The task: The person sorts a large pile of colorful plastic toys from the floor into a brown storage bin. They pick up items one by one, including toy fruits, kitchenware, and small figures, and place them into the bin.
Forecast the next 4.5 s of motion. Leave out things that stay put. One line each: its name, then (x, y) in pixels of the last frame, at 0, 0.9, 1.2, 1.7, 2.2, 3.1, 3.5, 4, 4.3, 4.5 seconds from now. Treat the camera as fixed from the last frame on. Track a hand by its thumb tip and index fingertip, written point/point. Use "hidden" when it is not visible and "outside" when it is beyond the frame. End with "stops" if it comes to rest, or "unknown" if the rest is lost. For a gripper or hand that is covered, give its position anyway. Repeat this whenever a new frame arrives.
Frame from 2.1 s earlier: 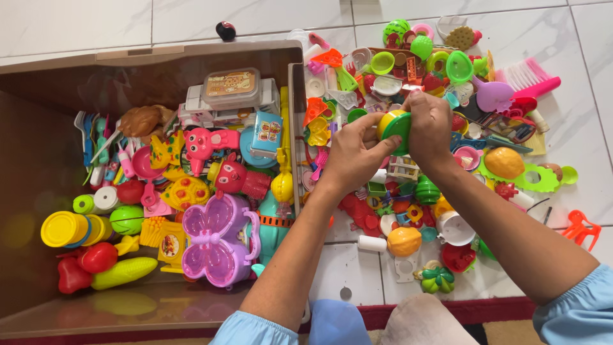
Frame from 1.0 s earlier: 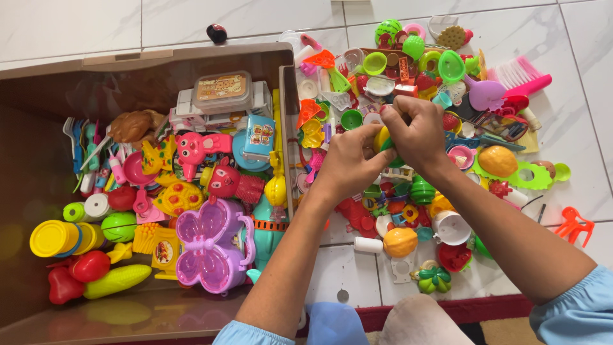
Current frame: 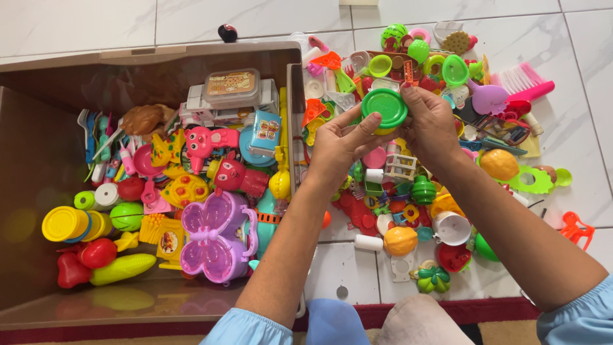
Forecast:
yellow dough tub with green lid: (384, 111) (8, 205) (30, 227) (20, 230) (8, 230) (14, 235) (35, 231) stops
left hand: (374, 118)/(378, 102) outside/(11, 208) (18, 237)/(28, 235) (4, 235)/(20, 237) (49, 212)/(54, 212) (74, 217)/(66, 214) (87, 214)/(85, 208) (220, 158)/(218, 145) (294, 128)/(284, 90) (291, 133)/(275, 95)
right hand: (411, 86)/(392, 95) (413, 105)/(398, 118) (409, 111)/(397, 122) (408, 113)/(396, 125) (407, 113)/(396, 125) (406, 113)/(393, 122) (410, 112)/(398, 121) (398, 132)/(393, 134) (389, 140)/(385, 136) (386, 144)/(384, 140)

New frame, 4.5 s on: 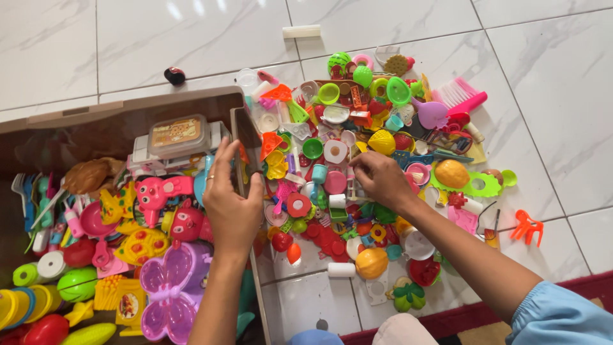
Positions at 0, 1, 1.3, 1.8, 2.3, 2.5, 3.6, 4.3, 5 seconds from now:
small black and red round toy: (174, 76) (174, 76) (174, 76) (210, 85) (244, 93) (255, 99) (273, 131) stops
white plastic tube: (302, 32) (302, 32) (302, 32) (302, 32) (302, 32) (302, 32) (290, 33) (300, 66) (298, 101)
left hand: (257, 174)/(237, 140) (256, 192)/(241, 149) (254, 194)/(239, 151) (254, 201)/(241, 157) (255, 190)/(239, 152) (251, 188)/(237, 147) (253, 183)/(239, 149) (253, 180)/(241, 144) (249, 179)/(235, 141)
right hand: (355, 169)/(353, 165) (220, 75)/(207, 46) (191, 82)/(167, 47) (209, 129)/(194, 128) (250, 113)/(232, 97) (264, 121)/(247, 101) (294, 43)/(284, 19) (302, 74)/(303, 60) (306, 110)/(296, 93)

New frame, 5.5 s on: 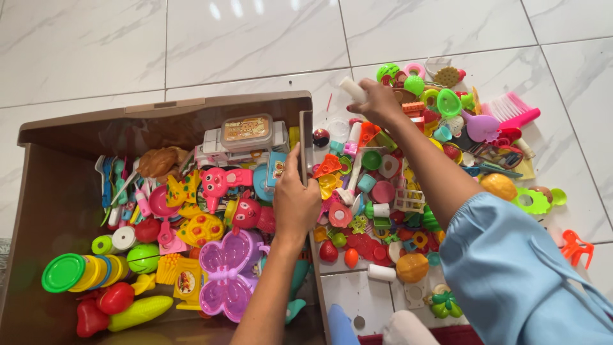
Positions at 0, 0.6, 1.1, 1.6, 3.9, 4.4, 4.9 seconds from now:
white plastic tube: (355, 92) (373, 130) (367, 144) (350, 142) outside hidden hidden
clear round plastic lid: (338, 130) (353, 142) (333, 136) (346, 144) outside hidden hidden
left hand: (309, 178)/(296, 143) (341, 172)/(309, 133) (319, 147)/(322, 148) (331, 156)/(331, 157) outside outside outside
right hand: (349, 110)/(358, 94) (370, 118)/(361, 127) (392, 130)/(356, 130) (360, 143)/(348, 128) unknown

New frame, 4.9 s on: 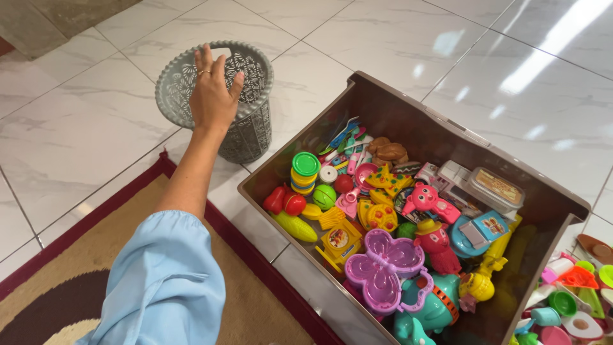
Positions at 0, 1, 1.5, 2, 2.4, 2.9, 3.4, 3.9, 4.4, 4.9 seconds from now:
red toy watermelon slice with green rind: (539, 312) (539, 312) (539, 312) (539, 312) (539, 312) (539, 312) (539, 311) (573, 313) outside outside
left hand: (242, 71)/(223, 58) (454, 172)/(466, 135) (523, 235)/(543, 201) (552, 265)/(571, 228) (533, 255)/(567, 230) (535, 259)/(566, 232) (537, 256)/(569, 234) (538, 265)/(561, 241) (550, 299)/(584, 262) (554, 299)/(561, 263)
right hand: (551, 322)/(552, 310) (549, 230)/(570, 202) (566, 233)/(583, 206) (593, 242)/(605, 216) (577, 263)/(588, 241) (513, 280)/(515, 265) (492, 310)/(505, 292) (519, 298)/(525, 295) (580, 290)/(569, 280) (563, 288)/(541, 279)

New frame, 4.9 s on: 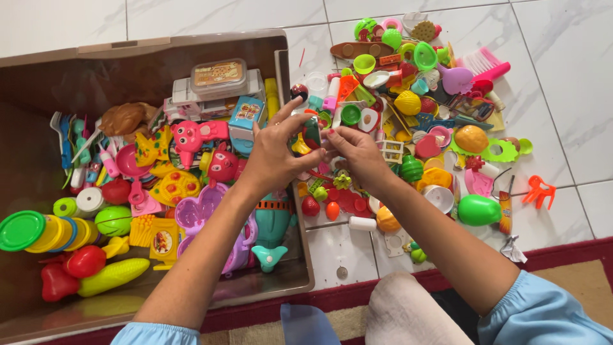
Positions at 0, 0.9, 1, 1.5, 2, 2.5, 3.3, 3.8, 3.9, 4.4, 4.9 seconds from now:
red toy watermelon slice with green rind: (312, 132) (303, 139) (305, 140) (306, 142) (307, 145) (256, 162) (67, 271) hidden hidden hidden hidden
red toy strawberry: (310, 206) hidden hidden hidden hidden hidden hidden hidden hidden (330, 168) (356, 86)
small orange egg-shaped toy: (332, 211) hidden hidden hidden hidden hidden hidden hidden hidden (339, 181) (361, 111)
left hand: (322, 157)/(312, 121) (321, 161)/(311, 123) (322, 161)/(312, 123) (321, 162)/(312, 123) (323, 163)/(312, 124) (313, 154)/(291, 113) (120, 260)/(105, 235) (126, 277)/(120, 249) (124, 278)/(121, 251) (150, 280)/(137, 260) (166, 250)/(151, 250)
right hand: (334, 135)/(323, 139) (316, 216)/(304, 198) (318, 213)/(305, 199) (317, 220)/(302, 209) (317, 225)/(300, 204) (315, 225)/(298, 199) (319, 205)/(317, 195) (316, 210)/(314, 203) (318, 210)/(318, 203) (323, 184)/(320, 159) (333, 105)/(343, 84)

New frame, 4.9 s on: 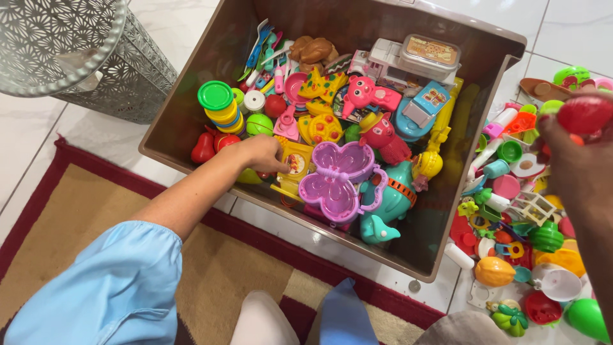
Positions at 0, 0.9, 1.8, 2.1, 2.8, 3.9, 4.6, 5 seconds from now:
red toy strawberry: (584, 115) (299, 121) (246, 141) (256, 163) (262, 167) stops
small orange egg-shaped toy: (575, 140) (306, 148) (263, 143) (251, 142) (260, 151) (276, 161) stops
left hand: (287, 174)/(274, 167) (268, 161)/(280, 169) (235, 126)/(230, 125) (239, 130)/(228, 126) (250, 141)/(239, 150) (250, 141)/(242, 144) (249, 144)/(243, 146) (251, 150)/(243, 153)
right hand: (543, 123)/(569, 107) (287, 136)/(289, 125) (245, 154)/(250, 142) (246, 156)/(247, 145) (265, 155)/(263, 141) (318, 94)/(320, 71) (312, 94)/(318, 68) (335, 106)/(339, 80)

